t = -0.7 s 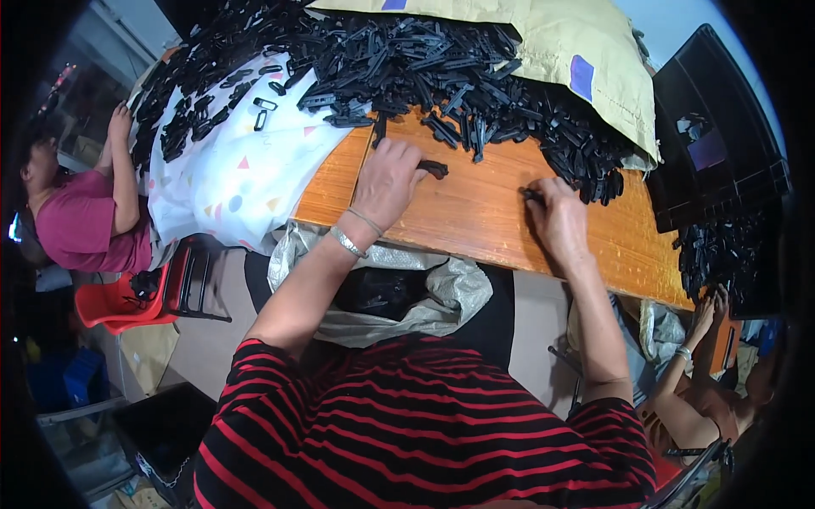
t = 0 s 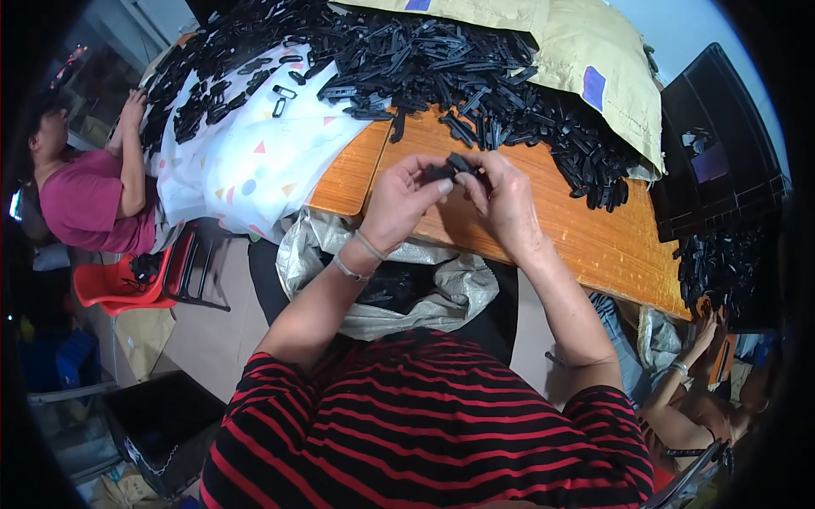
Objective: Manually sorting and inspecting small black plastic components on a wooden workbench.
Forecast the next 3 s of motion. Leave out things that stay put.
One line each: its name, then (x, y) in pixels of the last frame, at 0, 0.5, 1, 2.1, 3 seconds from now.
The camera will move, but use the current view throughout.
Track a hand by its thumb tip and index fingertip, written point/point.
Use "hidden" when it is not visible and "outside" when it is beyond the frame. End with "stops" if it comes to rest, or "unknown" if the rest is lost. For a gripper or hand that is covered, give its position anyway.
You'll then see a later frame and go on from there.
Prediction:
small black plastic insert: (463, 167) (453, 163) (447, 174) hidden hidden
small black plastic insert: hidden hidden hidden (581, 195) (528, 192)
left hand: (450, 185)/(451, 170) (437, 171)/(438, 150) (443, 181)/(435, 154) (405, 220)/(407, 208) (439, 158)/(436, 145)
right hand: (463, 176)/(465, 159) (455, 173)/(454, 159) (444, 184)/(447, 168) (580, 200)/(583, 191) (536, 199)/(543, 187)

